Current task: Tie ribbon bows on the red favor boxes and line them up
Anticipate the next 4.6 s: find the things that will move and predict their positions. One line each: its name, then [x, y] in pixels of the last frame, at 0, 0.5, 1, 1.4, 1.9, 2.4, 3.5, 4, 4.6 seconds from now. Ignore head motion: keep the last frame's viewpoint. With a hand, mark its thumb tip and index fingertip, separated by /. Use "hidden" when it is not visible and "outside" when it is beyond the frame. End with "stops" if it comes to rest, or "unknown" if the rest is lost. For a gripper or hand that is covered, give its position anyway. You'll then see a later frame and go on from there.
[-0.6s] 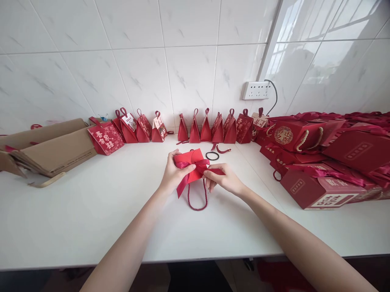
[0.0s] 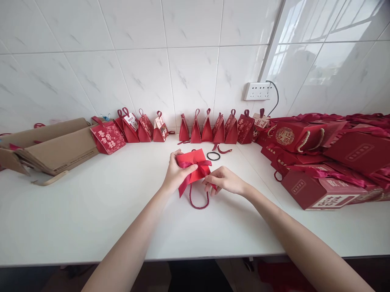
red favor box with ribbon bow and red cord handle: [193, 165] [194, 167] [194, 166] [193, 166] [199, 170] [201, 165] [203, 164] [203, 163] [214, 151]
left hand: [197, 165]/[183, 155] [198, 168]/[184, 156] [197, 166]/[183, 156] [197, 166]/[183, 155] [200, 167]/[191, 155] [190, 161]/[187, 167] [205, 174]/[206, 174] [203, 175]/[208, 172] [178, 159]/[179, 163]
right hand: [201, 179]/[205, 189] [206, 169]/[206, 171] [201, 175]/[205, 183] [207, 184]/[215, 184] [210, 163]/[216, 170] [212, 159]/[218, 168] [208, 180]/[212, 149] [207, 180]/[212, 148] [232, 144]/[217, 149]

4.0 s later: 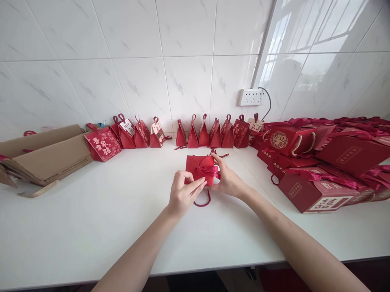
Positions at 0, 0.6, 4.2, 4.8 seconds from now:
red favor box with ribbon bow and red cord handle: [201, 170] [211, 156] hidden hidden
red favor box with gold lettering on lid and ribbon bow: [316, 191] [316, 191] hidden [202, 176]
left hand: [201, 182]/[206, 178] [176, 165]/[176, 170] [201, 189]/[199, 193] [181, 158]/[201, 166]
right hand: [206, 186]/[209, 154] [229, 150]/[214, 155] unknown

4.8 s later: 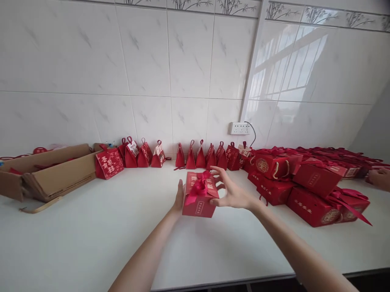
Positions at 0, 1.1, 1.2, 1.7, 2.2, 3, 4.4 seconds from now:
red favor box with gold lettering on lid and ribbon bow: [200, 195] [202, 185] stops
left hand: [183, 177]/[199, 185] [194, 186]/[188, 191] [194, 185]/[189, 191] [199, 190]/[193, 195] [197, 187]/[191, 187] [193, 183]/[190, 187] [192, 181]/[189, 186]
right hand: [211, 200]/[209, 167] [211, 181]/[208, 174] [212, 179]/[210, 174] [212, 180]/[214, 183] [216, 178]/[216, 181] [211, 178]/[211, 184] [201, 194]/[209, 173]

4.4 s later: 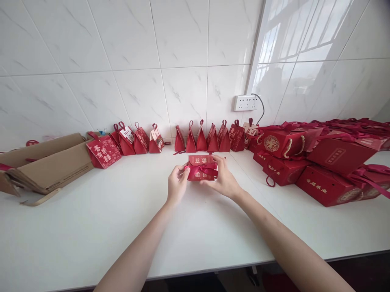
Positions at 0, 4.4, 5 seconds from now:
red favor box with round gold emblem and gold rope handle: [283, 143] [280, 141] [248, 143]
left hand: [189, 167]/[188, 172] [194, 185]/[195, 187] [192, 176]/[192, 172]
right hand: [200, 180]/[210, 157] [285, 141]/[296, 129] [244, 154]/[254, 126]

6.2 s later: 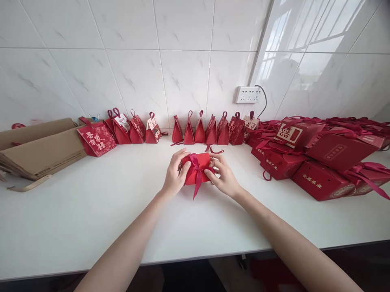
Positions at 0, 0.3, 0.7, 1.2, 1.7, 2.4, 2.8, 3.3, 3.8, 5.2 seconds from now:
left hand: [189, 162]/[190, 154] [194, 164]/[193, 164] [190, 166]/[186, 172] [192, 164]/[190, 169] [199, 170]/[190, 152] [189, 162]/[189, 167] [191, 164]/[187, 169] [191, 165]/[186, 166] [191, 163]/[191, 161] [192, 162]/[189, 170]
right hand: [205, 170]/[210, 173] [208, 167]/[209, 170] [212, 160]/[212, 165] [214, 158]/[217, 166] [215, 156]/[218, 167] [213, 158]/[214, 168] [214, 157]/[216, 166] [210, 162]/[214, 171] [210, 163]/[213, 170] [215, 155]/[219, 166]

